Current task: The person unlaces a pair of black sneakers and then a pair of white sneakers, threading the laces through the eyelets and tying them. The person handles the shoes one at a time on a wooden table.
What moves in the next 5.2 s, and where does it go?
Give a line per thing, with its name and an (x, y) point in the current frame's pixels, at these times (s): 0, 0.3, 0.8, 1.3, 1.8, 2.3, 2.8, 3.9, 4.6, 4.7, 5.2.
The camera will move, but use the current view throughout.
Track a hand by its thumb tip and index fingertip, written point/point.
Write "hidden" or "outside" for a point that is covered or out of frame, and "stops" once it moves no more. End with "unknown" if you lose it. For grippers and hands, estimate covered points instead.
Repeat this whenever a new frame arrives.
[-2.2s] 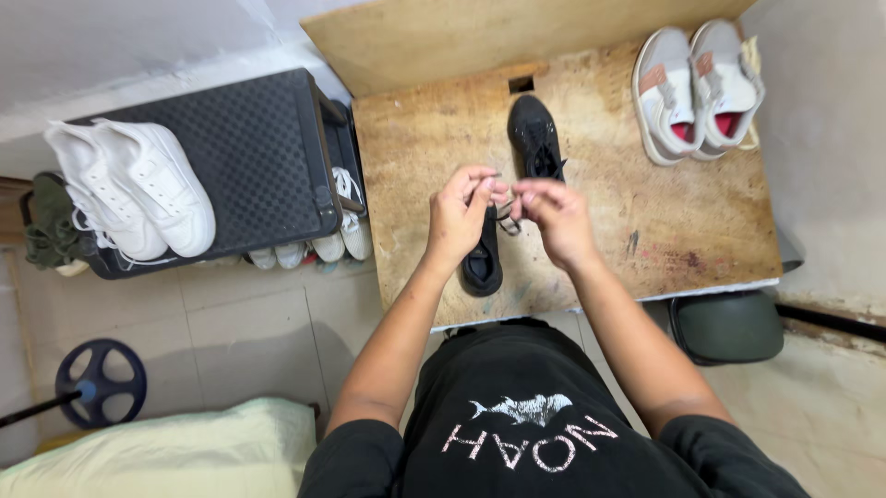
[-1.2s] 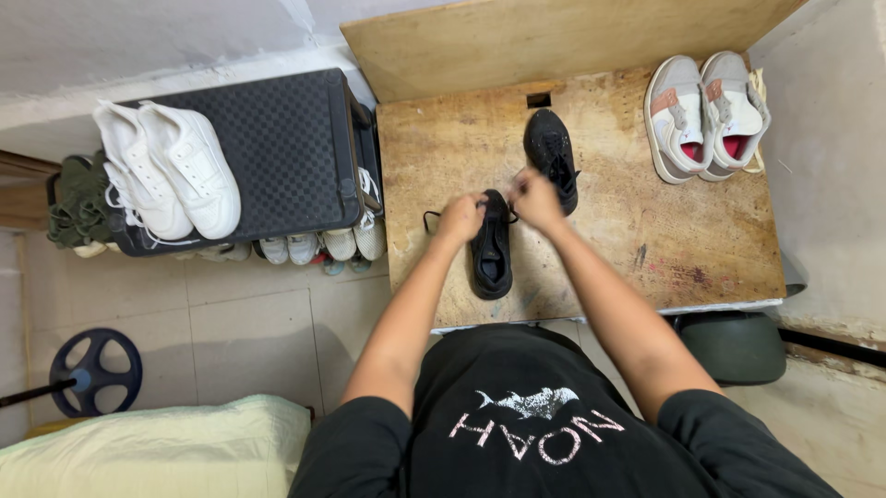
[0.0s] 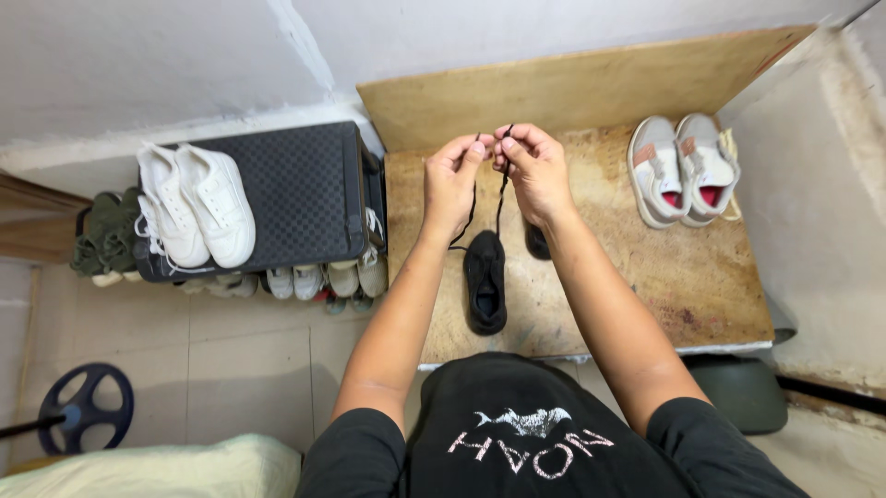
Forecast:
black shoelace: (487, 221) (488, 212) (481, 238) (475, 262) (481, 263) (483, 265) (504, 257) (507, 271) (500, 279) (498, 278) (505, 269)
left hand: (479, 145)/(488, 139) (479, 103)/(488, 85) (467, 117)/(475, 98) (468, 234)/(468, 234) (483, 268)/(481, 266) (485, 265)/(484, 263) (484, 272)/(480, 265) (477, 274)/(454, 255) (473, 275)/(464, 272) (473, 275)/(464, 273) (488, 265)/(481, 250)
right hand: (507, 142)/(502, 136) (503, 97)/(502, 87) (512, 110)/(513, 108) (476, 274)/(493, 260) (489, 277)/(490, 266) (492, 270)/(489, 264) (543, 252)/(539, 255) (537, 274)/(538, 271) (503, 263)/(500, 258) (494, 269)/(495, 263) (501, 250)/(501, 255)

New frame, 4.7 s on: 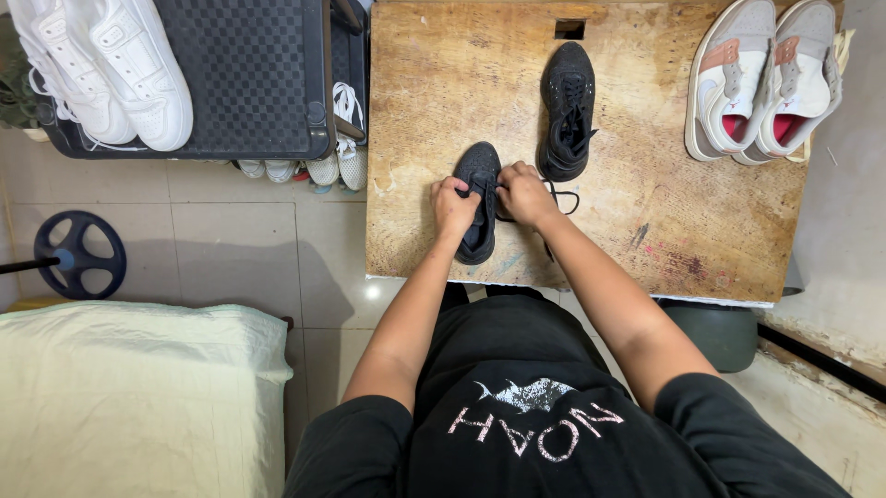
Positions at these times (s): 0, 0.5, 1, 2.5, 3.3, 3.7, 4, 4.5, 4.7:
black shoelace: (504, 202) (515, 207) (539, 212) (528, 194) (534, 194) (494, 187) (503, 186) (493, 185) (492, 187)
left hand: (474, 194)/(464, 189) (495, 193)/(488, 173) (506, 190)/(508, 175) (472, 195)/(472, 188) (474, 181)/(477, 183) (453, 137)/(446, 139) (487, 139)/(480, 135) (475, 191)/(473, 188) (476, 187)/(472, 189)
right hand: (501, 190)/(503, 181) (514, 181)/(513, 187) (606, 204)/(603, 224) (482, 192)/(485, 189) (481, 183)/(485, 183) (486, 193)/(515, 176) (487, 187)/(520, 179) (492, 210)/(512, 217) (491, 210)/(513, 217)

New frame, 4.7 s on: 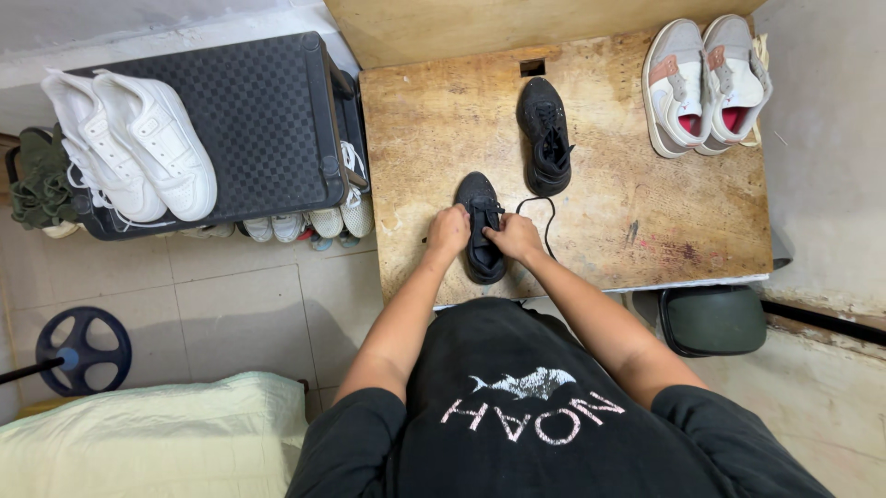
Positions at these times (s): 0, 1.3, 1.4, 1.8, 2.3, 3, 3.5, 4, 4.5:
black sneaker: (480, 228) (476, 234) (476, 234) (476, 234) (478, 242) (482, 241) (482, 240) (475, 246) (476, 250)
black shoelace: (482, 212) (480, 215) (477, 221) (485, 223) (484, 228) (487, 226) (506, 227) (498, 228) (490, 227)
left hand: (467, 214)/(464, 216) (431, 251)/(419, 225) (423, 249)/(411, 224) (446, 230)/(453, 213) (469, 222)/(474, 222) (485, 225)/(486, 227) (474, 242)/(476, 220) (473, 244)/(459, 241) (472, 250)/(458, 244)
right hand: (484, 232)/(504, 236) (505, 245)/(516, 237) (509, 244)/(522, 238) (503, 228)/(510, 218) (488, 240)/(498, 228) (501, 231)/(495, 227) (528, 225)/(524, 226) (511, 250)/(501, 232) (493, 238)/(490, 229)

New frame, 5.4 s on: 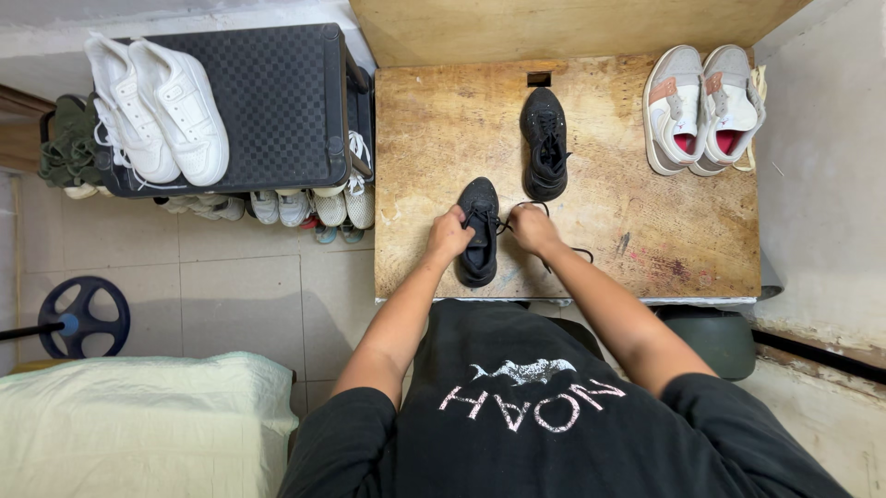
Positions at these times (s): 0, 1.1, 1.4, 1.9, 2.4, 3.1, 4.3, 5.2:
black shoelace: (503, 225) (512, 224) (507, 213) (512, 211) (497, 211) (490, 216) (484, 218) (469, 225)
left hand: (472, 228)/(462, 220) (476, 221)/(471, 216) (476, 221)/(471, 216) (482, 224)/(476, 217) (476, 219)/(476, 217) (478, 221)/(478, 218) (471, 220)/(471, 219) (420, 244)/(423, 240)
right hand: (514, 221)/(514, 219) (517, 191)/(507, 197) (554, 177)/(539, 183) (540, 160)/(530, 155) (500, 201)/(494, 208) (490, 224)/(494, 218) (485, 228)/(496, 209) (506, 227)/(517, 235)

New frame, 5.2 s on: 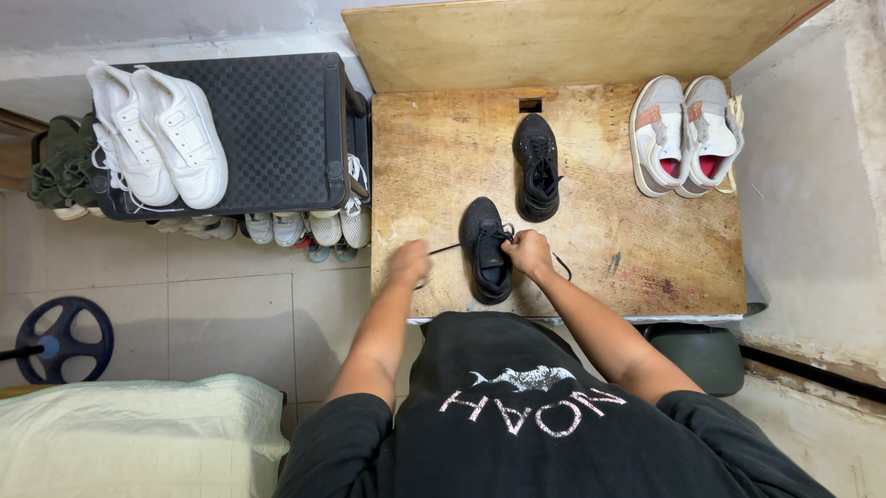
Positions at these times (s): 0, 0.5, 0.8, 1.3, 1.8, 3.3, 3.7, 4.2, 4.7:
black sneaker: (486, 250) (490, 249) (490, 252) (493, 247) (488, 251) (509, 169) (522, 182) (525, 188) (538, 187)
black shoelace: (468, 242) (469, 242) (480, 242) (486, 234) (482, 224) (521, 176) (530, 194) (537, 194) (547, 181)
left hand: (420, 260)/(423, 256) (458, 245)/(455, 231) (467, 247)/(467, 244) (475, 221)/(474, 219) (473, 175)/(475, 187) (524, 196)/(518, 190) (529, 210)/(524, 200) (537, 204)/(532, 198) (551, 206)/(548, 186)
right hand: (505, 243)/(515, 251) (499, 243)/(513, 250) (501, 244)/(511, 245) (504, 245)/(510, 245) (509, 245)/(507, 247) (535, 194)/(531, 187) (543, 211)/(541, 199) (548, 218)/(554, 200) (574, 185)/(570, 183)

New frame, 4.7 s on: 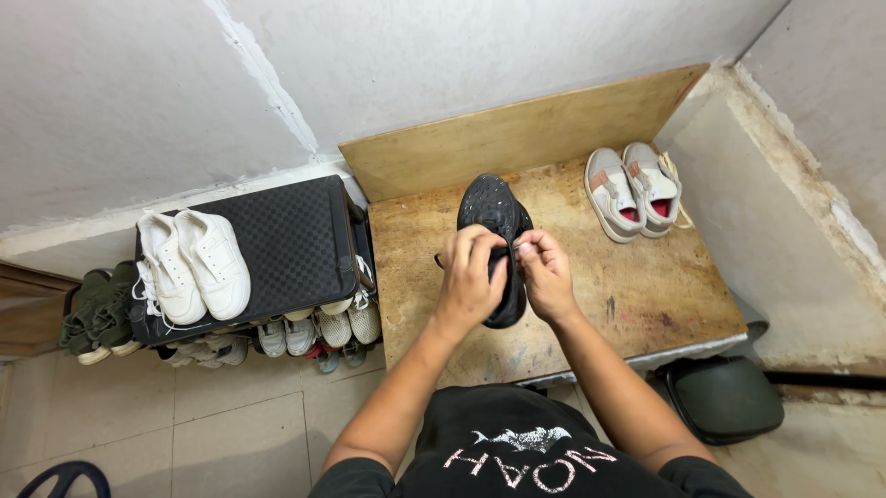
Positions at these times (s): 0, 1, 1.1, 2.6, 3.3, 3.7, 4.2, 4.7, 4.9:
black sneaker: (493, 249) (476, 246) (475, 243) (474, 231) (465, 244) (460, 271) (473, 271) (481, 256) (484, 254)
black shoelace: (501, 245) (471, 253) (470, 249) (476, 246) (476, 250) (483, 262) (470, 256) (476, 250) (479, 252)
left hand: (504, 260)/(497, 244) (464, 269)/(448, 256) (463, 266)/(445, 254) (450, 244)/(441, 245) (446, 250)/(439, 246) (450, 266)/(446, 261) (461, 271)/(456, 268) (466, 265)/(465, 258) (470, 265)/(470, 258)
right hand: (522, 244)/(519, 243) (493, 268)/(500, 264) (490, 265)/(498, 264) (491, 256)/(497, 251) (512, 247)/(518, 253) (539, 275)/(546, 283) (483, 251)/(479, 244) (480, 262)/(481, 257) (479, 260)/(480, 256)

